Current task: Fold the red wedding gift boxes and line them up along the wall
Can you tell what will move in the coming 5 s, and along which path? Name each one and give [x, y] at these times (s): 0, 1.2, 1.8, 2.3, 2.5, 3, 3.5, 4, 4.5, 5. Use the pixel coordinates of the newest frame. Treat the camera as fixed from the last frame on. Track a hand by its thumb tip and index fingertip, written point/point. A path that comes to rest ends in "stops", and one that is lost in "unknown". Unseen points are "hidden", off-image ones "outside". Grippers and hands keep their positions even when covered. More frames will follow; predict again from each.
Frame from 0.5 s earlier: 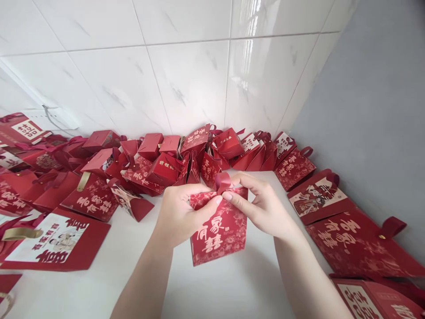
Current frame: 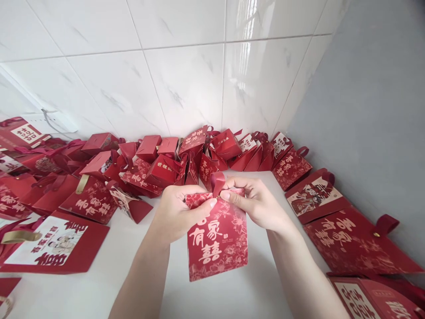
red floral gift box with ribbon loop: [216, 236] [218, 221] [222, 211] [215, 215] [215, 215] [215, 214] [216, 213] [216, 213] [216, 214] [217, 223]
left hand: [215, 199]/[205, 212] [212, 196]/[211, 202] [214, 197]/[217, 195] [207, 199]/[209, 206] [208, 200]/[208, 207] [208, 199]/[212, 204] [211, 198]/[211, 201] [211, 201]/[213, 196] [211, 204]/[213, 207] [218, 205]/[211, 209]
right hand: [221, 195]/[222, 199] [223, 199]/[226, 199] [230, 198]/[230, 201] [222, 199]/[218, 202] [220, 201]/[218, 201] [221, 199]/[223, 204] [219, 197]/[224, 205] [223, 197]/[223, 197] [218, 201]/[215, 198] [217, 194]/[217, 202]

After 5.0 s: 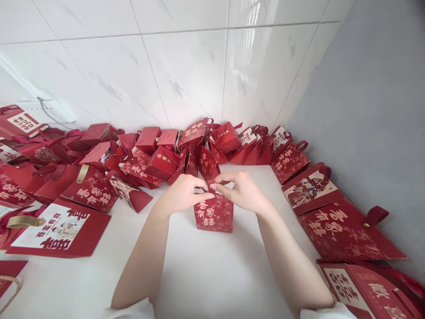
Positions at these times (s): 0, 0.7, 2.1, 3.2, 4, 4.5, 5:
red floral gift box with ribbon loop: [214, 212] [215, 214] [214, 212] [208, 213] [212, 221] [211, 207] [214, 201]
left hand: [216, 195]/[209, 199] [219, 194]/[209, 203] [212, 184]/[210, 189] [209, 182]/[210, 176] [218, 195]/[216, 201] [213, 187]/[211, 191] [204, 189]/[209, 191]
right hand: [214, 185]/[215, 192] [212, 181]/[217, 188] [216, 177]/[219, 183] [213, 185]/[216, 187] [219, 182]/[230, 187] [222, 182]/[220, 190] [223, 189]/[227, 199]

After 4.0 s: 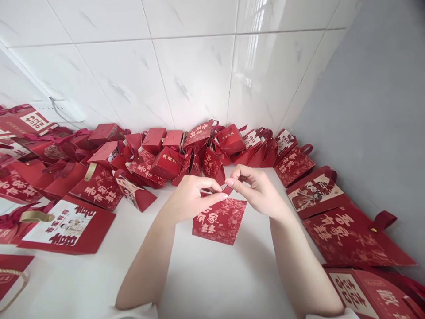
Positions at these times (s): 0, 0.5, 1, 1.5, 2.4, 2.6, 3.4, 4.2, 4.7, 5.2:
red floral gift box with ribbon loop: [219, 220] [218, 207] [220, 201] [220, 202] [223, 200] [223, 200] stops
left hand: [226, 195]/[223, 201] [220, 187]/[218, 191] [210, 189]/[214, 192] [210, 202]/[212, 191] [213, 209]/[216, 204] [218, 221]/[217, 204] [209, 201]/[213, 204] [213, 211]/[214, 204] [206, 205]/[213, 203] [207, 205]/[213, 203]
right hand: [227, 182]/[237, 188] [229, 182]/[227, 190] [229, 190]/[232, 199] [228, 205]/[221, 195] [238, 203]/[230, 200] [238, 199]/[229, 201] [234, 203]/[228, 200] [228, 214]/[227, 202] [230, 209]/[227, 202] [231, 208]/[228, 204]

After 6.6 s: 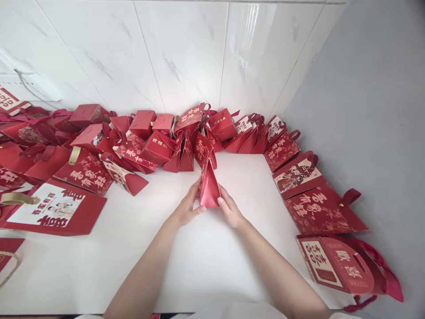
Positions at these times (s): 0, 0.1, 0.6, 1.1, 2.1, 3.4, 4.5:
red floral gift box with ribbon loop: [209, 185] [210, 185] [212, 183] [211, 184] [204, 180] [204, 183] [199, 200]
left hand: [206, 206]/[204, 179] [208, 206]/[203, 179] [210, 207]/[202, 179] [209, 202]/[200, 179] [190, 189]/[202, 184] [192, 187]/[189, 177] [182, 188]/[184, 177]
right hand: [218, 198]/[213, 181] [219, 196]/[214, 181] [221, 193]/[218, 192] [222, 193]/[218, 200] [215, 194]/[216, 183] [221, 191]/[219, 182] [217, 199]/[216, 187]

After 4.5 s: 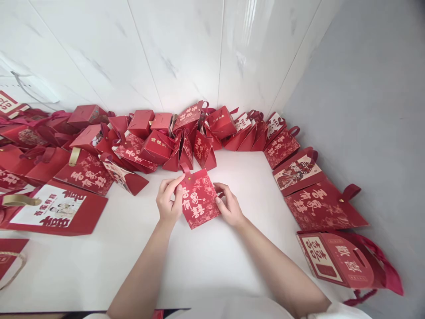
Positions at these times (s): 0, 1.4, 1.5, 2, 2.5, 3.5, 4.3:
red floral gift box with ribbon loop: [199, 198] [200, 197] [200, 196] [201, 193] [200, 194] [208, 178] [209, 179]
left hand: [181, 187]/[183, 176] [183, 190]/[184, 178] [184, 191]/[185, 178] [190, 190]/[191, 177] [192, 190]/[188, 175] [191, 184]/[192, 183] [196, 188]/[197, 186]
right hand: [217, 197]/[215, 185] [214, 203]/[217, 186] [212, 205]/[217, 187] [211, 202]/[212, 186] [209, 204]/[210, 187] [224, 186]/[221, 182] [224, 185]/[220, 181]

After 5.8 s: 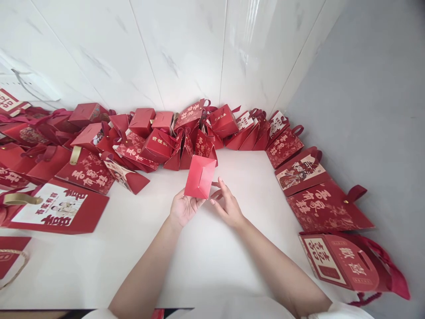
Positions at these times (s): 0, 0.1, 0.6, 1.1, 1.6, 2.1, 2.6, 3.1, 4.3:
red floral gift box with ribbon loop: [200, 178] [200, 178] [206, 178] [209, 181] [205, 189] [203, 182] [205, 181] [197, 189] [208, 176]
left hand: [191, 187]/[198, 181] [190, 185]/[197, 181] [195, 184]/[204, 179] [195, 185]/[205, 180] [192, 187]/[192, 189] [193, 184]/[191, 188] [195, 184]/[193, 189] [188, 189]/[181, 170] [193, 185]/[196, 187]
right hand: [212, 201]/[221, 179] [212, 201]/[220, 179] [212, 201]/[216, 180] [208, 209]/[204, 195] [236, 189]/[226, 186] [218, 189]/[220, 172] [220, 189]/[223, 173] [211, 200]/[214, 178] [223, 186]/[220, 176]

